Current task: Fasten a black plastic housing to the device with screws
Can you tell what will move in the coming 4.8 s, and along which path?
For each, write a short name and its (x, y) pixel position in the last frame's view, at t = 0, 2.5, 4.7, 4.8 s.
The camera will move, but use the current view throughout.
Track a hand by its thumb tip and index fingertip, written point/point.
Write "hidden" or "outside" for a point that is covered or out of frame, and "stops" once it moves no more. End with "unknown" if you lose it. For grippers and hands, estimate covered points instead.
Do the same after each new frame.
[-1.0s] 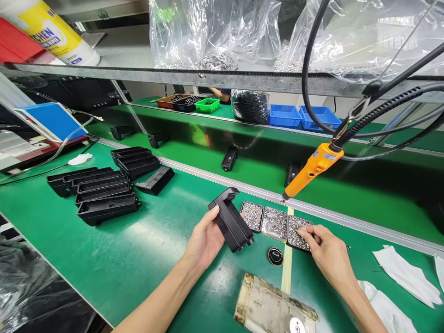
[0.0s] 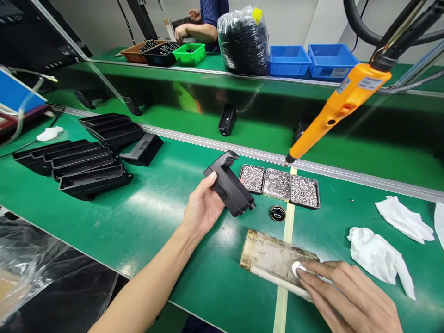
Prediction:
black plastic housing: (230, 185) (333, 255) (290, 257) (290, 257)
left hand: (217, 171)/(225, 169) (346, 312)/(360, 211) (285, 184)/(286, 184) (283, 183)/(283, 185)
right hand: (320, 285)/(301, 272) (352, 275)/(365, 231) (346, 229)/(326, 223) (343, 228)/(324, 222)

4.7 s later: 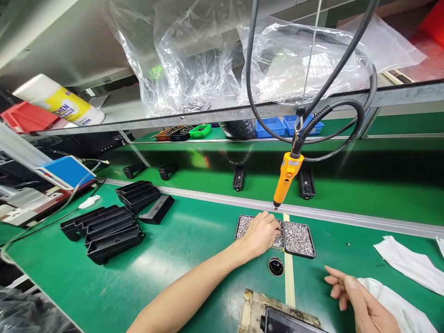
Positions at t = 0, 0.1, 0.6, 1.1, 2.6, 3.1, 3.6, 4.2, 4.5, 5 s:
orange electric screwdriver: (287, 177) (287, 177) (287, 177) (287, 177) (287, 177) (287, 177) (287, 177) (304, 198) (292, 226) (278, 233)
left hand: (279, 232)/(281, 232) (277, 231)/(278, 234) (276, 234)/(274, 239) outside (240, 225)/(242, 227) (249, 224)/(249, 229) (253, 235)/(252, 237) (269, 263)/(264, 252) (274, 270)/(267, 252) (272, 271)/(269, 250)
right hand: (343, 280)/(328, 275) (340, 280)/(326, 274) (336, 279)/(324, 277) (334, 276)/(322, 274) unknown

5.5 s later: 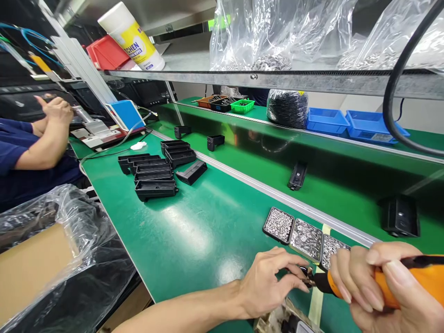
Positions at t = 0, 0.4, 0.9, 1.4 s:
orange electric screwdriver: (399, 282) (399, 283) (386, 282) (382, 274)
left hand: (309, 280)/(311, 265) (311, 286)/(308, 258) (314, 298)/(310, 267) (296, 298)/(292, 268)
right hand: (385, 253)/(372, 261) (370, 253)/(358, 261) (373, 254)/(363, 259) (369, 242)/(364, 248)

